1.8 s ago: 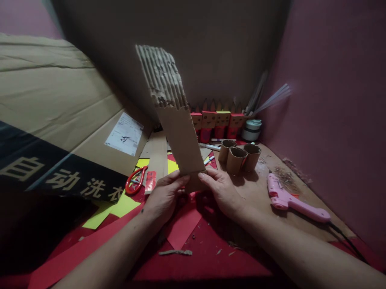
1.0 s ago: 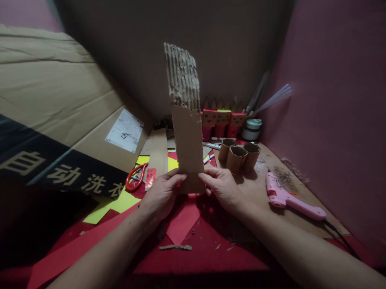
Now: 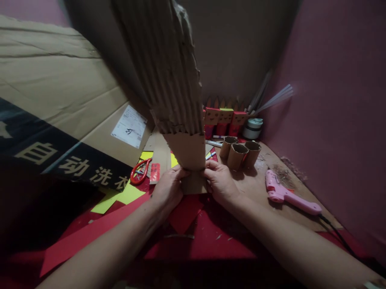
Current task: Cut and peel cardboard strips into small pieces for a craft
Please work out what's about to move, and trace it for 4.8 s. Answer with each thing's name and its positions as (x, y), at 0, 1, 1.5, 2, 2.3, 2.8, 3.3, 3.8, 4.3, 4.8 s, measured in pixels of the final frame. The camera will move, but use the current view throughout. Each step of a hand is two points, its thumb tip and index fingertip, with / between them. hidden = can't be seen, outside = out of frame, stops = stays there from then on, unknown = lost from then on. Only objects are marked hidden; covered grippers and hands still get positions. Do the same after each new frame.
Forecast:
long corrugated cardboard strip: (180, 120) (251, 143) (166, 132) (184, 146) (196, 147) (200, 155) (198, 161) (202, 157) (200, 156) (195, 144)
left hand: (195, 173)/(196, 164) (204, 187)/(206, 169) (190, 166)/(193, 167) (193, 167)/(198, 175) (187, 162)/(187, 161) (197, 173)/(197, 170) (197, 174)/(195, 175) (205, 197)/(198, 174) (207, 199)/(198, 175) (198, 172)/(188, 168)

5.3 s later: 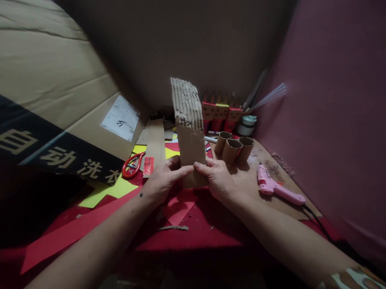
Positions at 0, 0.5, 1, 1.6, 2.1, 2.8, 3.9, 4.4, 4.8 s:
long corrugated cardboard strip: (191, 135) (177, 133) (180, 137) (176, 143) (172, 142) (174, 144) (184, 134) (187, 132) (202, 136)
left hand: (194, 166)/(191, 158) (187, 162)/(187, 158) (192, 169)/(194, 163) (191, 172)/(190, 168) (190, 169)/(190, 164) (190, 168)/(191, 164) (191, 168)/(185, 179) (196, 172)/(191, 182) (196, 167)/(194, 174)
right hand: (194, 164)/(190, 163) (185, 178)/(184, 174) (190, 164)/(191, 173) (182, 186)/(182, 174) (187, 178)/(189, 179) (190, 173)/(189, 169) (194, 165)/(197, 179) (195, 164)/(192, 167) (195, 171)/(194, 163)

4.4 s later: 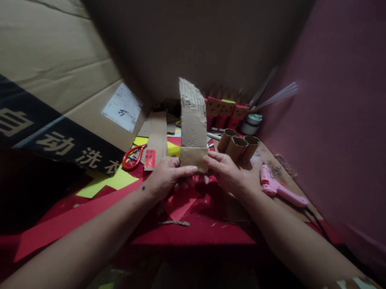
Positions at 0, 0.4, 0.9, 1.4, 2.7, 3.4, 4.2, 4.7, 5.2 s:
long corrugated cardboard strip: (194, 126) (209, 131) (191, 130) (180, 134) (179, 140) (178, 134) (191, 127) (188, 126) (192, 114)
scissors with red and yellow handles: (133, 157) (133, 157) (133, 157) (133, 157) (133, 157) (133, 157) (139, 153) (143, 144) (107, 160)
left hand: (200, 168)/(194, 178) (201, 162)/(198, 170) (192, 152)/(184, 163) (194, 154)/(191, 161) (194, 155)/(191, 154) (199, 158)/(194, 161) (142, 155)/(139, 154) (143, 156)/(140, 146) (134, 168)/(131, 153)
right hand: (200, 160)/(196, 163) (200, 167)/(199, 158) (197, 165)/(193, 159) (193, 170)/(189, 171) (194, 169)/(193, 180) (204, 164)/(201, 160) (209, 156)/(206, 151) (210, 157)/(205, 148) (212, 156)/(204, 147)

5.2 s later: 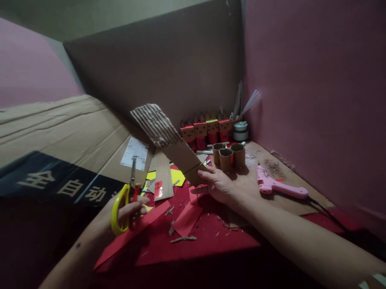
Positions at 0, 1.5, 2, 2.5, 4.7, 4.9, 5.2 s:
long corrugated cardboard strip: (175, 148) (170, 144) (162, 150) (159, 154) (115, 198) (109, 194) (113, 173)
scissors with red and yellow handles: (128, 197) hidden (179, 210) (177, 207) hidden hidden (168, 215)
right hand: (198, 174)/(193, 168) (202, 173)/(202, 168) (199, 177)/(200, 169) (197, 179)/(197, 169) (182, 199)/(181, 184) (183, 197)/(181, 182) (185, 191)/(181, 174)

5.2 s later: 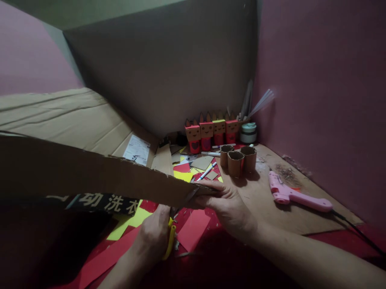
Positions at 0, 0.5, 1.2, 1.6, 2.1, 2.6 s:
long corrugated cardboard strip: (112, 177) (151, 165) (171, 167) (160, 178) stops
scissors with red and yellow handles: (172, 224) (174, 211) (181, 195) (182, 194) (170, 191) (172, 191)
left hand: (168, 220)/(174, 202) (168, 211)/(173, 197) (176, 206)/(179, 198) (176, 201)/(177, 197) (184, 197)/(181, 203) (188, 191)/(187, 184)
right hand: (195, 200)/(191, 180) (195, 190)/(191, 175) (195, 184)/(199, 173) (201, 187)/(203, 174) (203, 184)/(200, 169) (205, 191)/(200, 179)

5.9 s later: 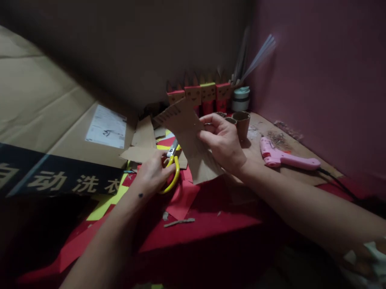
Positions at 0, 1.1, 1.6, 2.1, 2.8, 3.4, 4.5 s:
scissors with red and yellow handles: (171, 161) (165, 178) stops
small folded cardboard piece: (190, 140) (179, 170) (189, 165) (184, 162) (177, 157) (170, 156) (179, 152)
left hand: (179, 165)/(174, 157) (179, 164)/(182, 161) (174, 166)/(182, 162) (147, 143)/(140, 136) (171, 156)/(174, 148) (159, 150)/(160, 144) (151, 147)/(181, 145)
right hand: (199, 134)/(198, 128) (182, 163)/(172, 154) (186, 162)/(177, 155) unknown

